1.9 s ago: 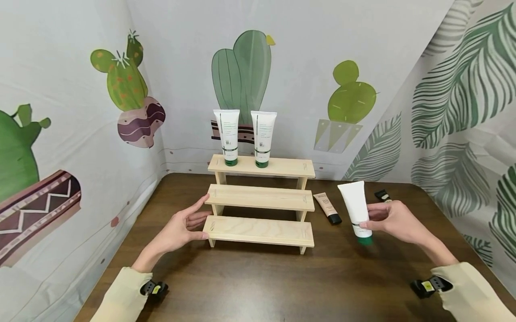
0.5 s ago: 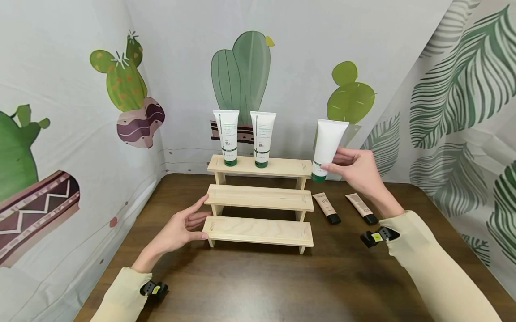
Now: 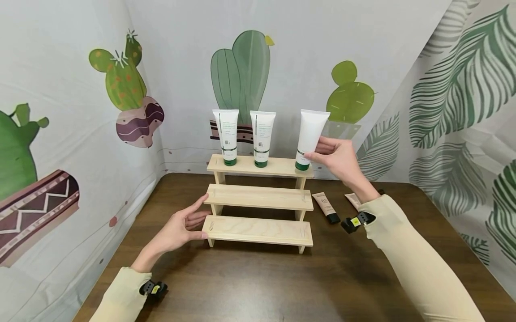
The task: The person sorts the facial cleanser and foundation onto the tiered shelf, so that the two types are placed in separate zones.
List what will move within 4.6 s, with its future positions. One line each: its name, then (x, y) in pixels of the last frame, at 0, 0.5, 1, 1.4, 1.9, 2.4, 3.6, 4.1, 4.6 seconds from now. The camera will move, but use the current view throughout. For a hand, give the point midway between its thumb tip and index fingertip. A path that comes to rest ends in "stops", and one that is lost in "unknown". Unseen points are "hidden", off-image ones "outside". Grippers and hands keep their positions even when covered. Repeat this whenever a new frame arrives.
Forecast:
white cleanser tube with green cap: (309, 140) (297, 139) stops
right hand: (310, 146) (298, 146) (295, 147) (295, 146) (295, 147) (295, 147) (329, 179) (331, 200) (329, 203)

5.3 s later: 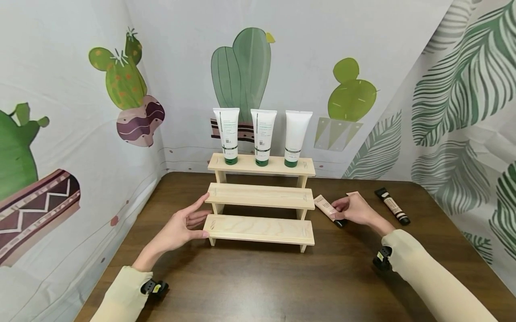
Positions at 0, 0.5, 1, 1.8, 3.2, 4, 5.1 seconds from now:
beige BB cream tube with black cap: (330, 210) (333, 215) (332, 215) (333, 213) (338, 200) (314, 187) (251, 180)
right hand: (333, 212) (336, 214) (334, 215) (337, 213) (341, 202) (316, 188) (251, 181)

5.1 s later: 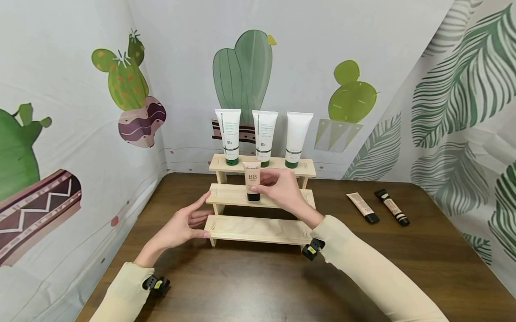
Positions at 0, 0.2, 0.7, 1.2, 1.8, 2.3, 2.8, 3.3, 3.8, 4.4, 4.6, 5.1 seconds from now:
beige BB cream tube with black cap: (252, 181) (243, 179) (232, 178) stops
right hand: (252, 181) (244, 181) (233, 179) (230, 180) (229, 183) (231, 184) (242, 185) (286, 188) (338, 191) (367, 203) (372, 204) (373, 200)

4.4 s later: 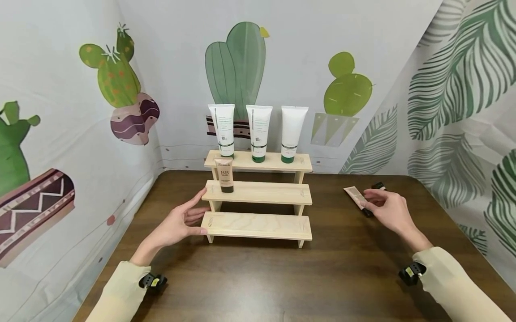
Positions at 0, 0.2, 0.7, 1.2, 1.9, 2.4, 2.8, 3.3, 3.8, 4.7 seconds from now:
beige BB cream tube with black cap: (358, 200) (358, 200) (358, 200) (358, 200) (358, 202) (354, 204) (348, 206) (346, 208) (344, 210) (336, 205)
right hand: (364, 197) (368, 199) (369, 194) (367, 195) (362, 198) (358, 201) (353, 204) (349, 207) (347, 209) (340, 206)

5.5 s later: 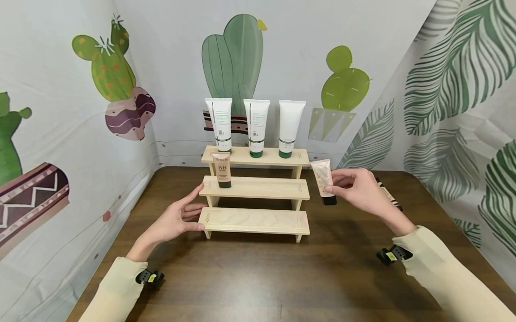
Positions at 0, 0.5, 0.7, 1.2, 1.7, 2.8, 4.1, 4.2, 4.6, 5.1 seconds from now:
beige BB cream tube with black cap: (324, 182) (305, 177) (296, 175) (270, 172) (257, 170) stops
right hand: (328, 183) (307, 178) (298, 176) (271, 173) (259, 172) (256, 174) (283, 177) (292, 178) (331, 183) (373, 192)

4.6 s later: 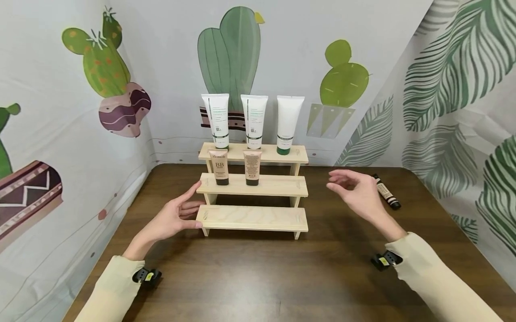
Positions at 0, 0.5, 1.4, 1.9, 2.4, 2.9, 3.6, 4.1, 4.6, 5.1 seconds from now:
black tube with beige label: (386, 192) (386, 192) (383, 189) (380, 189) (374, 193) (368, 195) (360, 200) (359, 202) (355, 201) (343, 196)
right hand: (330, 180) (371, 189) (388, 192) (385, 194) (379, 196) (372, 199) (365, 202) (365, 205) (360, 205) (345, 200)

